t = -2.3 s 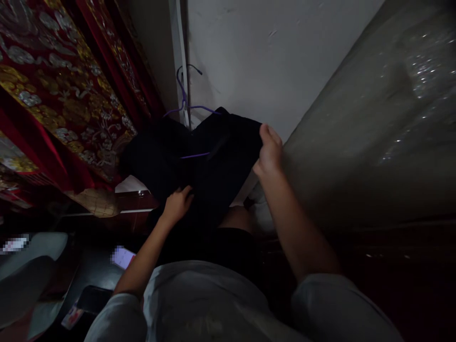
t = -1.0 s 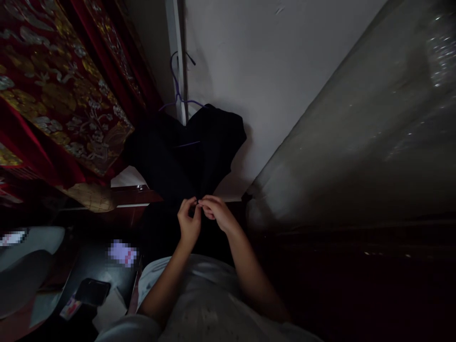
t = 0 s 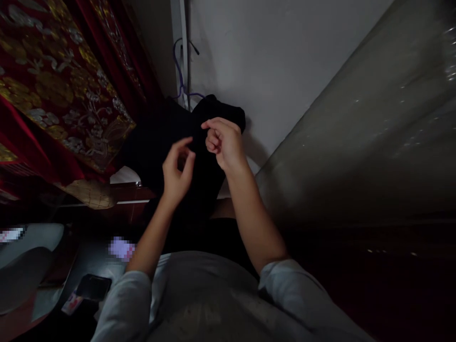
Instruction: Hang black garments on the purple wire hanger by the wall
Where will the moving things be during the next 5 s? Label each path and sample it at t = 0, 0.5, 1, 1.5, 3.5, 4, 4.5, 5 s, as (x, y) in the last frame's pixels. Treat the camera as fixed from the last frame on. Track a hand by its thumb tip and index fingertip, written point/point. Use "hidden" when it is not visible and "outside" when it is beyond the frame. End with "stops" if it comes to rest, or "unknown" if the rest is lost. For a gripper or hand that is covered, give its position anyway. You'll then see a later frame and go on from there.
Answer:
black zippered dress: (198, 171) (189, 174) (187, 175) (190, 190) (180, 192) (185, 187) (193, 175) (183, 167)
left hand: (195, 154)/(192, 140) (184, 102)/(178, 102) (131, 160)/(134, 166) (171, 188)/(169, 190) (135, 162)/(142, 163) (147, 126)/(159, 121) (144, 113)/(141, 115) (147, 110)/(147, 117)
right hand: (205, 116)/(207, 128) (188, 143)/(189, 150) (225, 177)/(228, 184) (216, 181)/(218, 187) (211, 134)/(220, 137) (224, 131)/(224, 126) unknown

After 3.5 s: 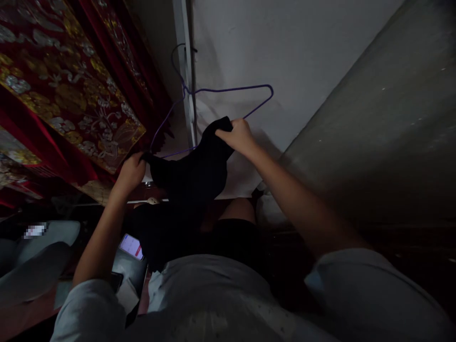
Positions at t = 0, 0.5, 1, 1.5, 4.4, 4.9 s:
black zippered dress: (187, 190) (191, 185) (200, 173) (189, 165) (209, 189) (212, 183)
purple wire hanger: (196, 109) (196, 109) (191, 94) (190, 87) (205, 92) (204, 94)
left hand: (143, 161)/(150, 162) (154, 126)/(165, 121) (151, 114)/(148, 116) (153, 111)/(153, 117) (188, 193)/(189, 194) (201, 179)/(198, 181)
right hand: (217, 132)/(226, 134) (230, 128)/(231, 123) unknown

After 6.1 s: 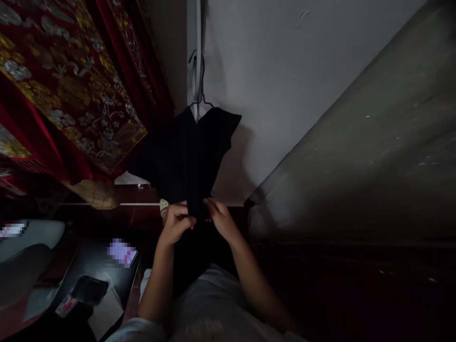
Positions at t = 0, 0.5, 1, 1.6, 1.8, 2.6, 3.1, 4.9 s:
black zippered dress: (194, 181) (199, 187) (198, 178) (210, 183) (214, 182) (196, 185) (207, 196) (205, 189)
purple wire hanger: (202, 105) (202, 105) (202, 105) (202, 105) (202, 105) (202, 105) (202, 105) (224, 106)
left hand: (198, 220)/(191, 231) (200, 205)/(198, 204) (203, 204)/(204, 206) (206, 142)/(204, 142) (212, 123)/(209, 122) unknown
right hand: (203, 198)/(206, 212) (204, 204)/(202, 212) (207, 187)/(206, 197) (219, 117)/(212, 136) (224, 120)/(218, 137) (202, 191)/(202, 199) (207, 214)/(209, 194) (239, 143)/(240, 139)

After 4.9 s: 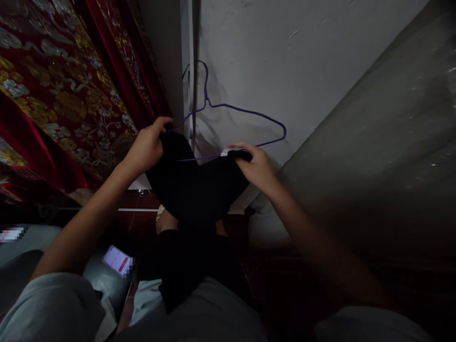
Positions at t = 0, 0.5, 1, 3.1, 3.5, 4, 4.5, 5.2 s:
black zippered dress: (199, 199) (210, 194) (206, 189) (197, 192) (203, 184) (203, 197) (192, 185) (195, 193)
purple wire hanger: (214, 122) (198, 116) (200, 115) hidden (188, 98) (194, 126) stops
left hand: (158, 146)/(174, 130) (152, 138)/(159, 136) (162, 134)/(156, 144) (137, 163)/(132, 150) (179, 179)/(167, 172) (185, 199)/(184, 200) (192, 216)/(185, 213) (193, 216)/(184, 216)

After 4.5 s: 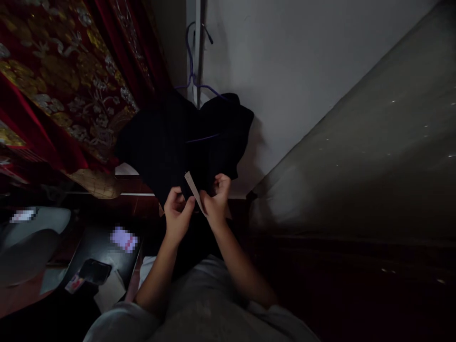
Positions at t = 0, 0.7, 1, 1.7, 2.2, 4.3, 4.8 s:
black zippered dress: (194, 166) (198, 173) (196, 174) (199, 175) (196, 170) (196, 206) (241, 212)
left hand: (194, 196)/(186, 194) (195, 195)/(186, 196) (200, 197)/(190, 198) (203, 202)/(201, 201) (195, 198)/(193, 200) (194, 175)/(197, 170) (188, 190)/(191, 182)
right hand: (203, 189)/(215, 179) (207, 196)/(205, 209) (201, 198)/(202, 205) (202, 200)/(203, 206) (199, 122)/(202, 133) unknown

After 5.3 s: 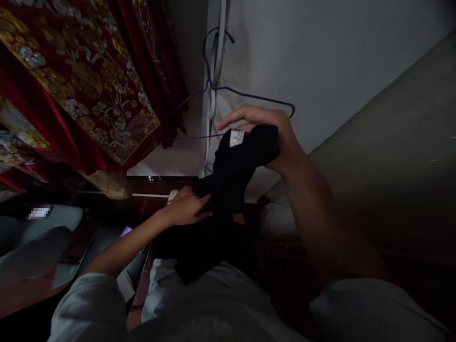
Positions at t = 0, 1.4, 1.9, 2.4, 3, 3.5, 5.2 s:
black zippered dress: (221, 199) (224, 176) (231, 174) (220, 171) (197, 213) (215, 168) (216, 169)
purple wire hanger: (215, 106) (217, 87) (219, 76) (211, 80) (166, 114) (248, 87) (223, 98)
left hand: (209, 216)/(208, 210) (169, 115)/(179, 113) (187, 112)/(192, 89) (173, 108)/(164, 105) (205, 111)/(201, 131) (149, 113)/(174, 124) (214, 199)/(214, 191)
right hand: (233, 132)/(217, 133) (280, 112)/(288, 97) unknown

